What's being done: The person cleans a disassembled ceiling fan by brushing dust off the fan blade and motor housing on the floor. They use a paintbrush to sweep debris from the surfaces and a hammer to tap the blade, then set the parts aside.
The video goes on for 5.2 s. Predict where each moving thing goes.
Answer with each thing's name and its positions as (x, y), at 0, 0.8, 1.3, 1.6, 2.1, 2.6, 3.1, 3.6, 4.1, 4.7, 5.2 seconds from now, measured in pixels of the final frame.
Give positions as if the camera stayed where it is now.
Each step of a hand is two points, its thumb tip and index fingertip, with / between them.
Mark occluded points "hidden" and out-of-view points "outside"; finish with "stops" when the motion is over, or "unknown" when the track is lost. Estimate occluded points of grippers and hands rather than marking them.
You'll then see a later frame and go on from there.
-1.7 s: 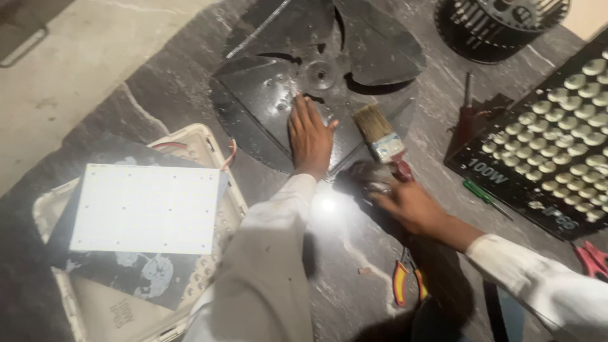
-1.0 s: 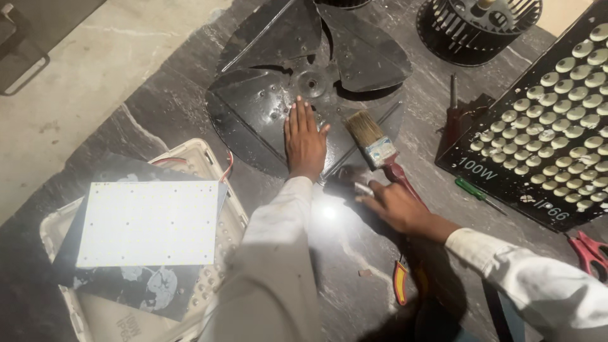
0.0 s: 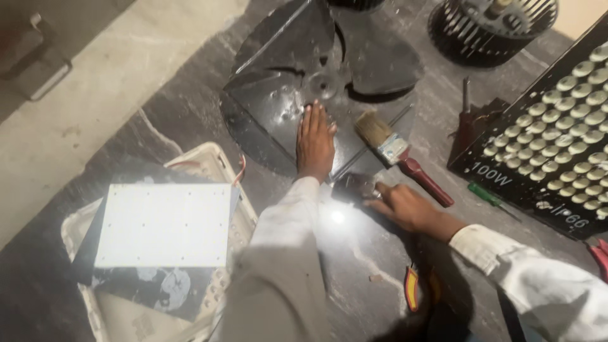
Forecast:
claw hammer: (403, 208) (416, 195) (412, 199) (399, 210) (393, 226) (398, 214) (416, 208) (416, 191) (411, 176) (408, 181) (410, 188)
left hand: (332, 124)/(320, 104) (334, 125)/(319, 103) (334, 125)/(318, 103) (330, 125)/(316, 104) (322, 121)/(303, 101) (297, 136)/(289, 137) (324, 175)/(333, 154) (353, 190)/(354, 158) (354, 181)/(357, 154) (313, 174)/(293, 132) (330, 170)/(306, 133)
right hand: (371, 201)/(382, 193) (385, 189)/(395, 199) (381, 192)/(390, 198) (368, 206)/(380, 198) (365, 232)/(371, 221) (377, 224)/(388, 212) (394, 182)/(397, 192) (399, 161)/(409, 180) (395, 151)/(402, 171) (391, 158)/(395, 179) (390, 169)/(392, 187)

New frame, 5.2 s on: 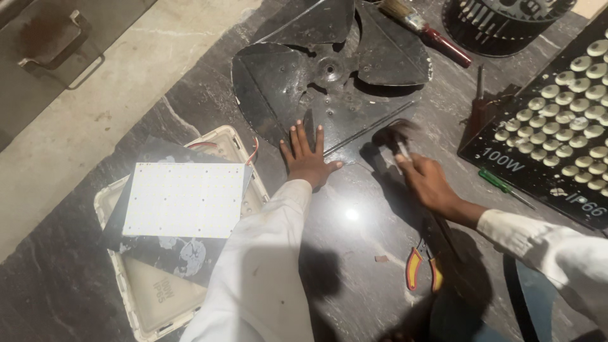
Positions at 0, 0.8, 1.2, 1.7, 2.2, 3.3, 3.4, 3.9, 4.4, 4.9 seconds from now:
black metal fan blade: (329, 69) (331, 68) (331, 67) (328, 69) (326, 70) (321, 67) (321, 66) (321, 62) stops
claw hammer: (422, 179) (420, 189) (418, 177) (420, 180) (422, 186) (421, 182) (420, 181) (427, 189) (432, 193) (434, 196)
left hand: (341, 160)/(319, 125) (313, 138)/(323, 130) (320, 145)/(327, 127) (319, 147)/(345, 131) (317, 145)/(345, 129) (327, 144)/(340, 126) (323, 146)/(338, 126) (299, 148)/(300, 124) (313, 160)/(323, 140) (311, 159)/(327, 143)
right hand: (401, 159)/(404, 179) (393, 168)/(402, 181) (394, 154)/(402, 178) (391, 164)/(402, 178) (397, 165)/(402, 177) (395, 158)/(401, 173) (394, 157)/(402, 175) (397, 163)/(406, 186) (401, 172)/(415, 196) (400, 173)/(410, 195)

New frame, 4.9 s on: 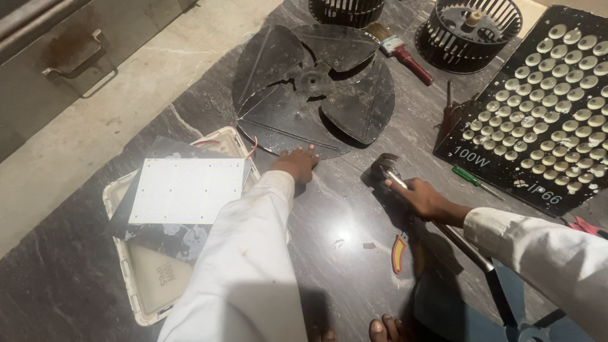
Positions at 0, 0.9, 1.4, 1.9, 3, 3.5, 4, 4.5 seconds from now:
claw hammer: (419, 201) (411, 192) (404, 183) (392, 186) (390, 192) (412, 200) (406, 201) (399, 190)
left hand: (304, 169)/(318, 155) (337, 178)/(352, 160) (275, 139)/(267, 119) (296, 153)/(287, 148) (303, 158)/(290, 149) (294, 175)/(294, 158) (285, 152)/(293, 134) (289, 159)/(302, 140)
right hand: (387, 180)/(398, 202) (386, 171)/(395, 187) (377, 162)/(384, 181) (365, 169)/(373, 189) (361, 175)/(364, 193) (381, 182)/(389, 199) (377, 181)/(387, 202) (371, 170)/(383, 188)

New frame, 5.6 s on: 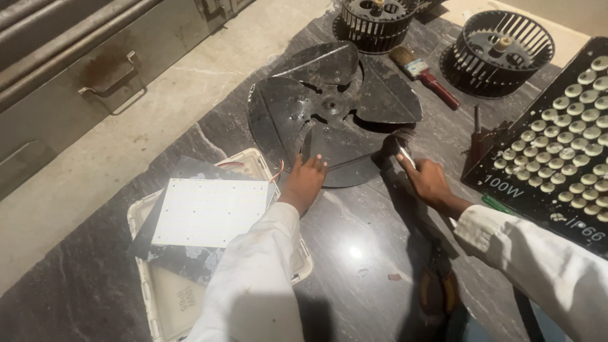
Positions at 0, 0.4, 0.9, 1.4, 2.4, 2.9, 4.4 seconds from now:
claw hammer: (424, 180) (388, 154) (424, 168) (436, 175) (401, 208) (432, 194) (449, 205)
left hand: (315, 177)/(325, 162) (314, 179)/(324, 167) (314, 176)/(322, 163) (309, 176)/(322, 163) (315, 194)/(325, 163) (311, 192)/(323, 164) (304, 187)/(312, 166)
right hand: (393, 152)/(404, 173) (372, 136)/(382, 153) (401, 142)/(412, 162) (412, 155)/(423, 171) (377, 189)/(384, 204) (406, 170)/(418, 194) (429, 200)/(438, 189)

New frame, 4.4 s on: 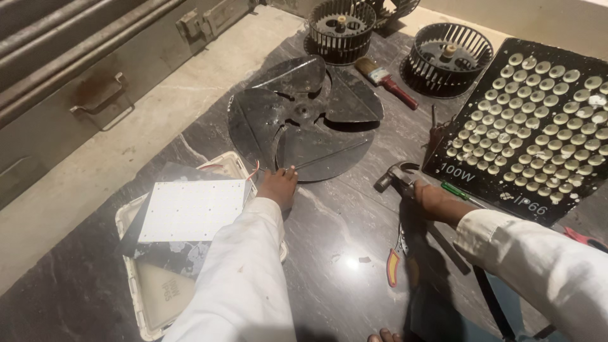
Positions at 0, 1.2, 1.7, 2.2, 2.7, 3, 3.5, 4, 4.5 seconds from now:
claw hammer: (423, 199) (430, 209) stops
left hand: (289, 193)/(295, 172) (335, 172)/(353, 139) (348, 86)/(341, 101) (352, 92)/(321, 82) (428, 97)/(399, 81) (447, 108)/(417, 89) (423, 101)/(397, 84) (328, 75)/(302, 63) (290, 90)/(266, 83)
right hand: (407, 198)/(416, 188) (350, 209)/(344, 175) (371, 141)/(394, 101) (435, 152)/(475, 119) (491, 168)/(549, 140) (517, 182)/(571, 156) (499, 167)/(547, 136) (411, 135)/(442, 100) (381, 142)/(405, 106)

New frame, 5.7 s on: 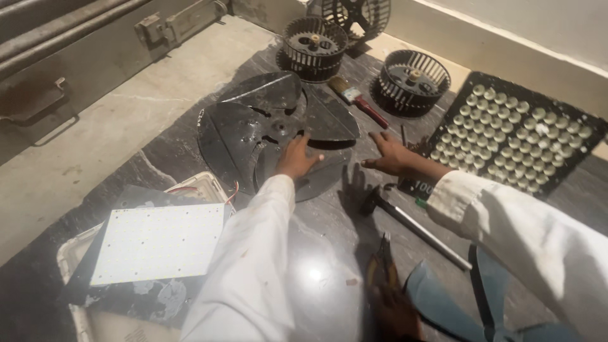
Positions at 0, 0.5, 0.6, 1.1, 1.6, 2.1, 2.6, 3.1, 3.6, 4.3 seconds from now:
black metal fan blade: (280, 126) (277, 129) (273, 129) (184, 136) (195, 128) stops
paintbrush with red handle: (357, 100) (357, 100) (357, 100) (357, 100) (357, 100) (357, 100) (357, 100) (327, 113) (342, 101) (359, 99)
black blower wheel: (412, 82) (412, 82) (412, 82) (412, 82) (397, 96) (351, 75) (298, 106) (291, 106) (304, 114) (325, 139)
left hand: (323, 156)/(307, 129) (310, 179)/(303, 152) (302, 182)/(293, 155) (204, 174)/(191, 164) (280, 157)/(288, 143) (288, 98)/(261, 115) (270, 102)/(247, 109) (261, 111)/(226, 110) (267, 122)/(247, 117) (284, 136)/(286, 142)
right hand: (368, 164)/(376, 130) (341, 153)/(349, 123) (329, 152)/(339, 132) (315, 144)/(317, 114) (373, 130)/(379, 124) (351, 128)/(349, 123) (324, 155)/(308, 136) (322, 145)/(333, 133) (355, 112)/(351, 116) (382, 67)/(378, 71)

